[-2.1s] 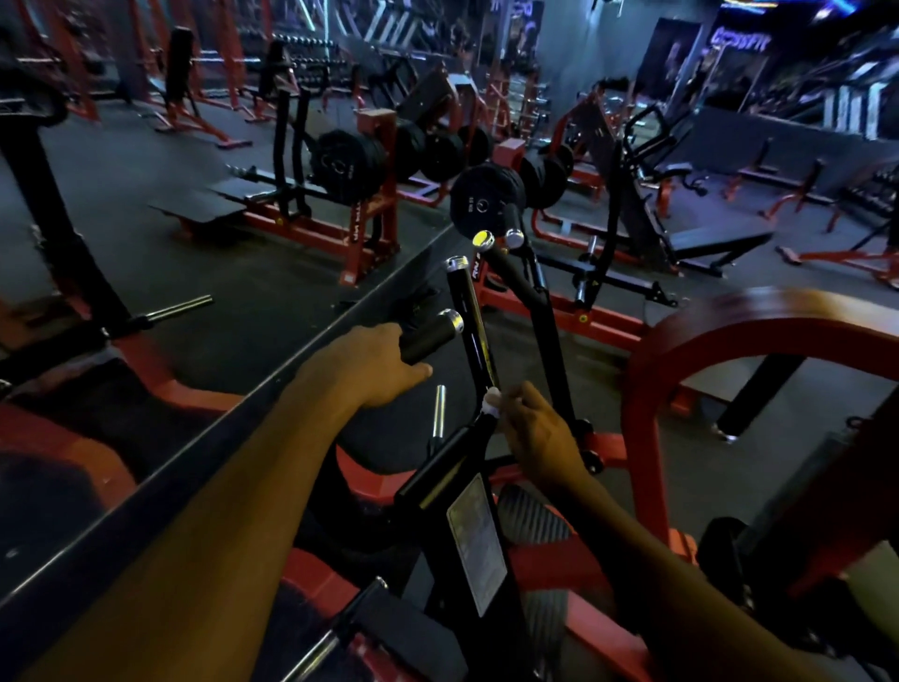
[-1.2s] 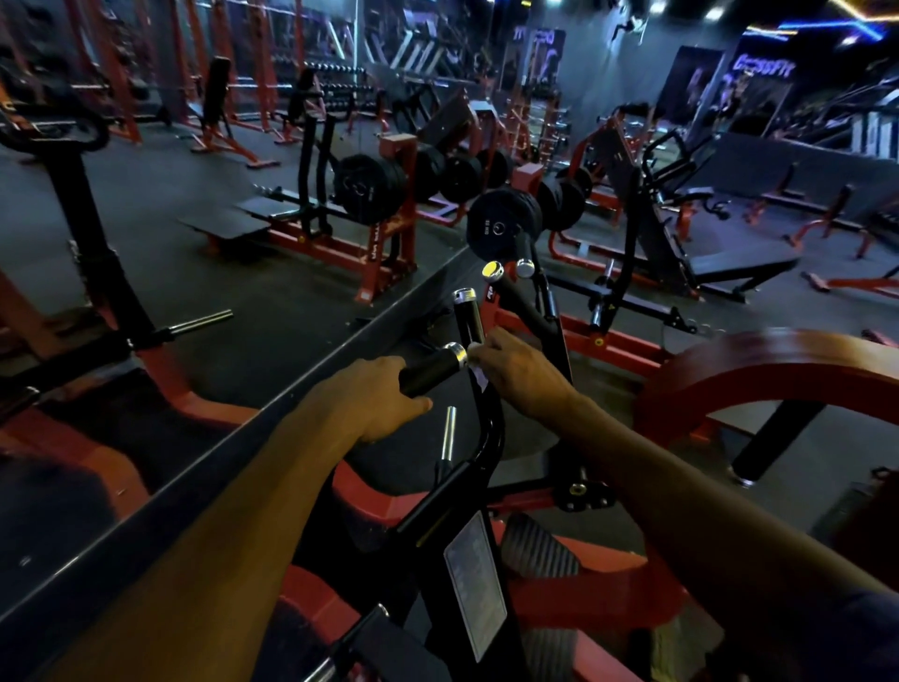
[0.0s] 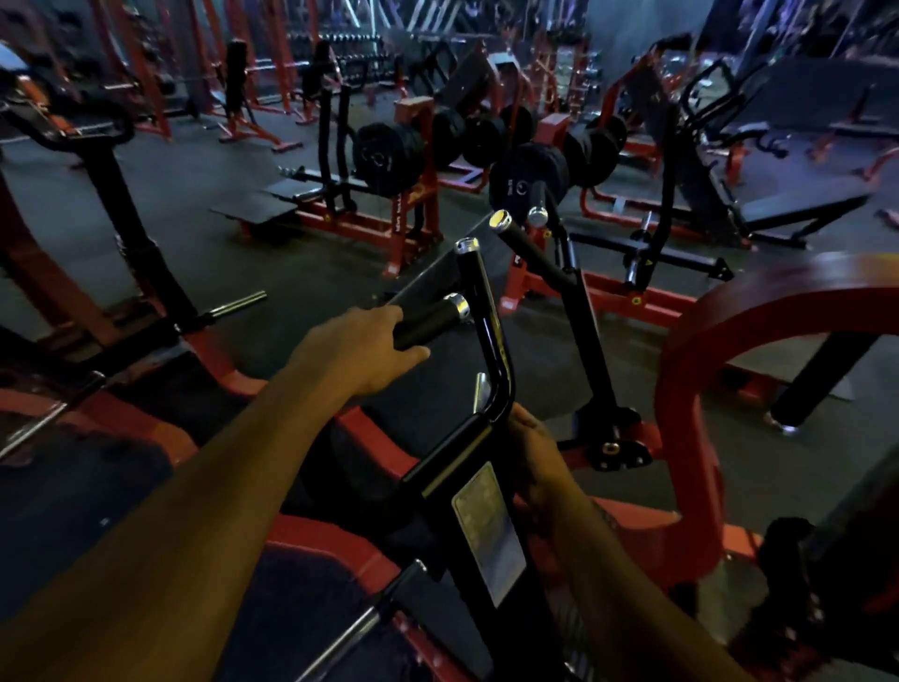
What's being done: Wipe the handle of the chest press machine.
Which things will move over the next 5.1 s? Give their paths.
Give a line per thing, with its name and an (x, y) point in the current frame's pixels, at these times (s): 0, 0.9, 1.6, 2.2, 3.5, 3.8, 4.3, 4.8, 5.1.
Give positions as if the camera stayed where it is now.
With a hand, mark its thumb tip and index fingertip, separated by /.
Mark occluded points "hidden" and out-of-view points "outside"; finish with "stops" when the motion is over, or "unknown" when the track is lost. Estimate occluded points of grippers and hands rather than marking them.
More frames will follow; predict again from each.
small white wipe: hidden (486, 382) (483, 335) (480, 290) (459, 297) (443, 305) stops
left hand: (427, 346)/(400, 331) (430, 343)/(404, 336) (433, 342)/(406, 342) (427, 350)/(398, 326) (417, 368)/(387, 356) (409, 372)/(388, 349) (357, 337)/(375, 341) (352, 362)/(368, 332) (320, 402)/(340, 343)
right hand: (488, 403)/(481, 407) (503, 378)/(490, 367) (475, 262)/(461, 254) (483, 300)/(474, 293) (470, 300)/(458, 288) (460, 319)/(444, 303) (455, 315)/(447, 293) (455, 310)/(446, 292) (448, 302)/(443, 295)

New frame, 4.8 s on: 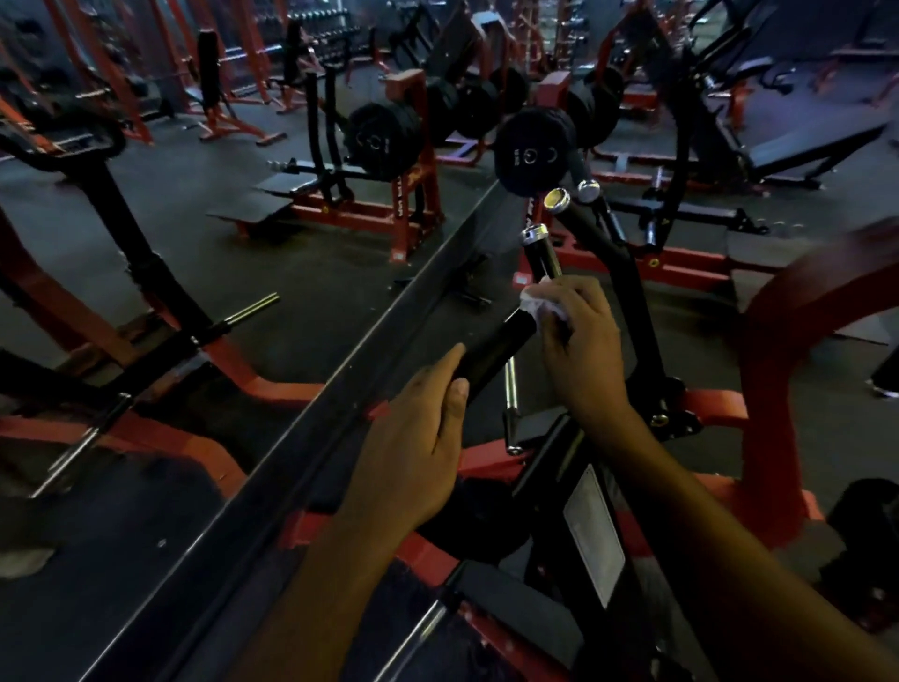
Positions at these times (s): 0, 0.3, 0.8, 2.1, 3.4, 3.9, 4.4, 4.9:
small white wipe: (537, 301) (532, 303) (516, 313) (520, 357) hidden (468, 335) (478, 437) (428, 383)
left hand: (461, 384)/(461, 345) (445, 435)/(442, 363) (421, 463)/(432, 380) (437, 459)/(433, 368) (447, 449)/(429, 370) (343, 458)/(337, 385) (321, 470)/(335, 402) (313, 475)/(334, 419)
right hand: (546, 309)/(533, 291) (536, 301)/(526, 294) (514, 317)/(511, 313) (521, 341)/(524, 342) (548, 284)/(509, 305) (526, 329)/(455, 344) (487, 405)/(461, 425) (462, 396)/(433, 372)

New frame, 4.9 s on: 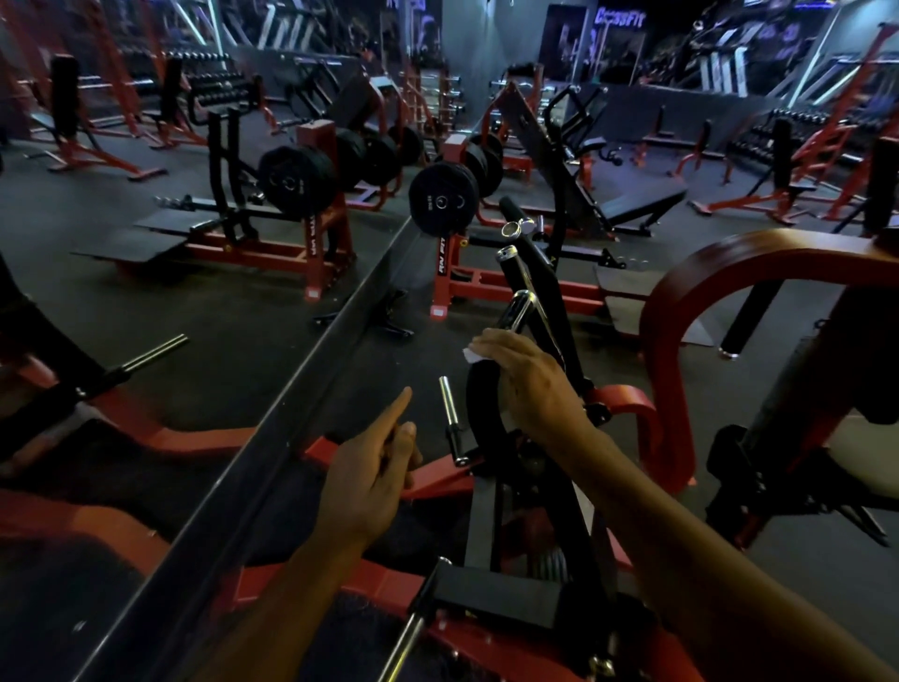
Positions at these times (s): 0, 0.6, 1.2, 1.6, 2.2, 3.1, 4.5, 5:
small white wipe: (473, 353) (522, 330) (537, 304) (486, 325) (472, 389) (496, 430) (547, 473) (538, 489)
left hand: (408, 424)/(407, 385) (415, 390)/(433, 362) (461, 334)/(481, 323) (453, 322)/(471, 310) (502, 362)/(526, 343) unknown
right hand: (504, 357)/(475, 345) (537, 343)/(527, 309) (555, 312)/(543, 296) (507, 333)/(492, 329) (491, 411)/(474, 390) (496, 440)/(499, 428) (539, 484)/(540, 479) (530, 490)/(531, 486)

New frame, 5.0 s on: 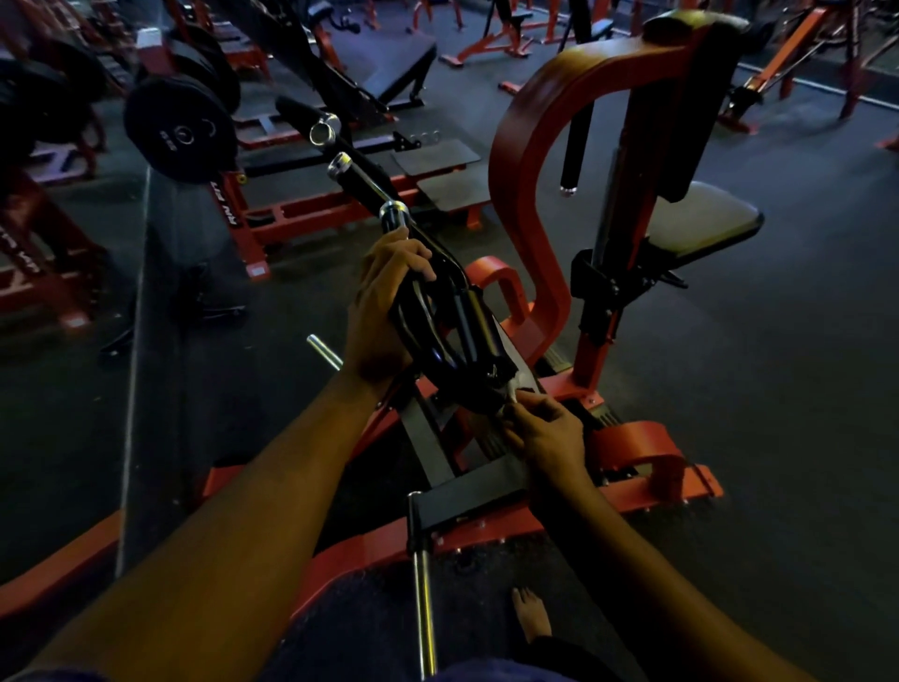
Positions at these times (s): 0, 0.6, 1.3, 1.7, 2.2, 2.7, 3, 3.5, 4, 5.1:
small white wipe: (511, 399) (436, 343) (438, 313) (435, 297) (432, 274) (419, 367) (484, 372) hidden hidden (505, 164)
right hand: (503, 404)/(504, 400) (455, 370)/(443, 354) (435, 331)/(418, 323) (490, 382)/(478, 381) (447, 278)/(432, 278) (419, 359)/(417, 372) (484, 362)/(478, 376) (428, 350)/(405, 369) (483, 403)/(468, 380) (507, 174)/(512, 163)

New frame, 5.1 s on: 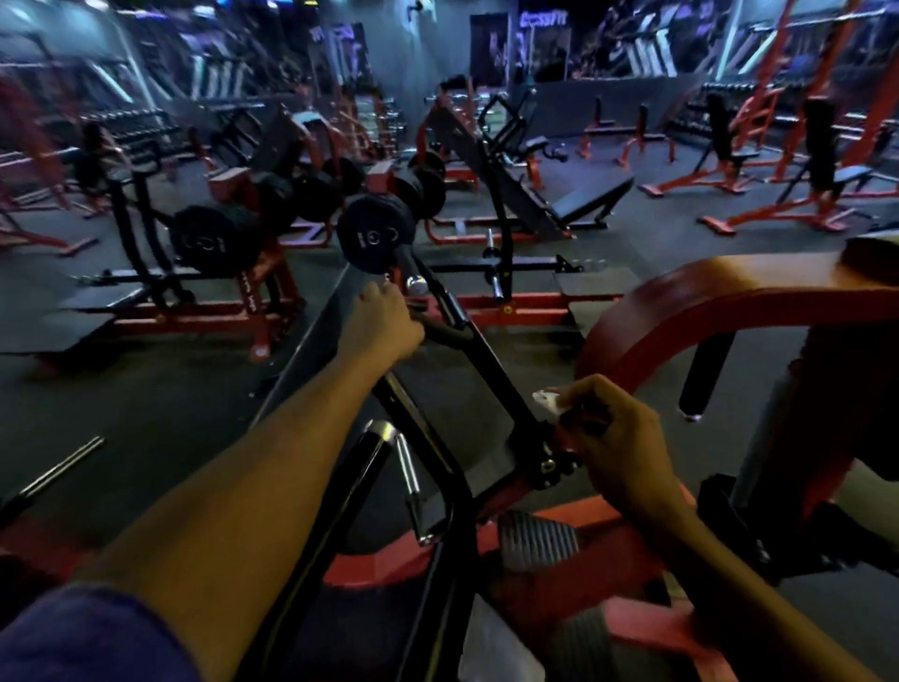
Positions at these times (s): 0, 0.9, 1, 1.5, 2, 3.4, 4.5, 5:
small white wipe: (548, 402) (380, 309) (401, 305) (401, 307) (397, 315) (473, 335) (452, 330) (423, 309)
left hand: (412, 324)/(392, 303) (381, 317)/(368, 283) (382, 313)/(383, 289) (389, 307)/(391, 303) (387, 311)/(389, 296) (386, 323)/(397, 281) (384, 319)/(389, 278) (388, 316)/(392, 299)
right hand: (551, 411)/(553, 407) (397, 318)/(382, 302) (416, 318)/(404, 304) (399, 335)/(396, 298) (409, 322)/(401, 302) (473, 353)/(468, 329) (450, 335)/(448, 325) (428, 325)/(422, 310)

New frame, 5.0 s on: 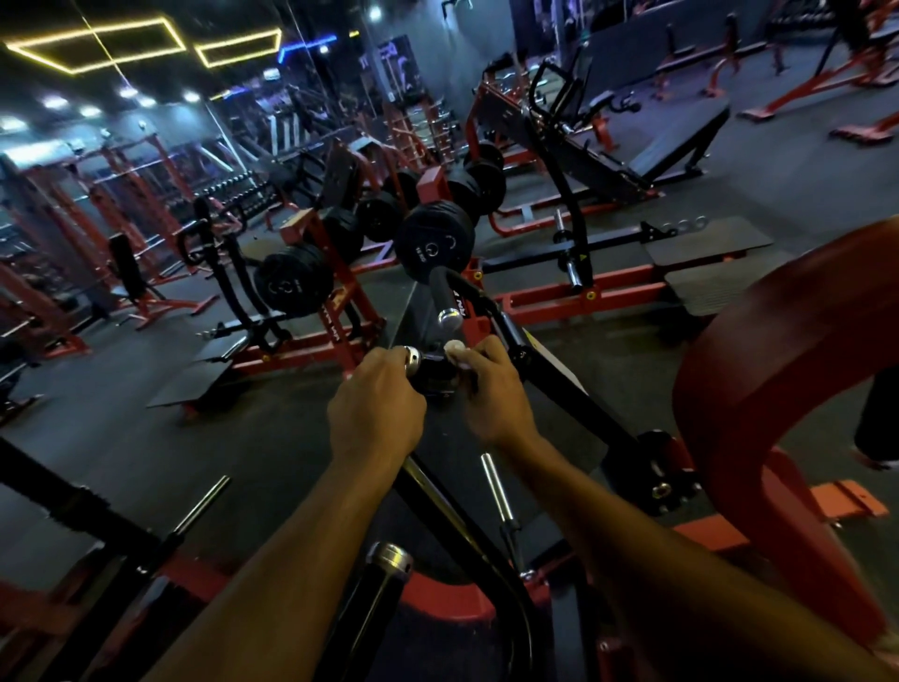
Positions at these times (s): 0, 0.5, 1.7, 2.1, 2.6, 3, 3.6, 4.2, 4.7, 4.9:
small white wipe: (455, 352) (539, 358) (398, 358) (412, 346) (505, 354) (535, 360) (458, 390) (433, 365) (442, 347) (468, 297)
left hand: (405, 377)/(409, 354) (402, 375)/(412, 352) (376, 377)/(374, 333) (393, 373)/(402, 348) (393, 377)/(406, 347) (393, 377)/(405, 344) (391, 378)/(404, 343) (387, 374)/(380, 321) (407, 387)/(386, 332) (421, 385)/(396, 334)
right hand: (464, 370)/(455, 353) (537, 371)/(535, 372) (405, 360)/(408, 361) (417, 337)/(411, 346) (504, 354)/(502, 358) (534, 365)/(533, 363) (462, 380)/(464, 384) (435, 364)/(439, 372) (460, 348)/(463, 352) (479, 302)/(478, 295)

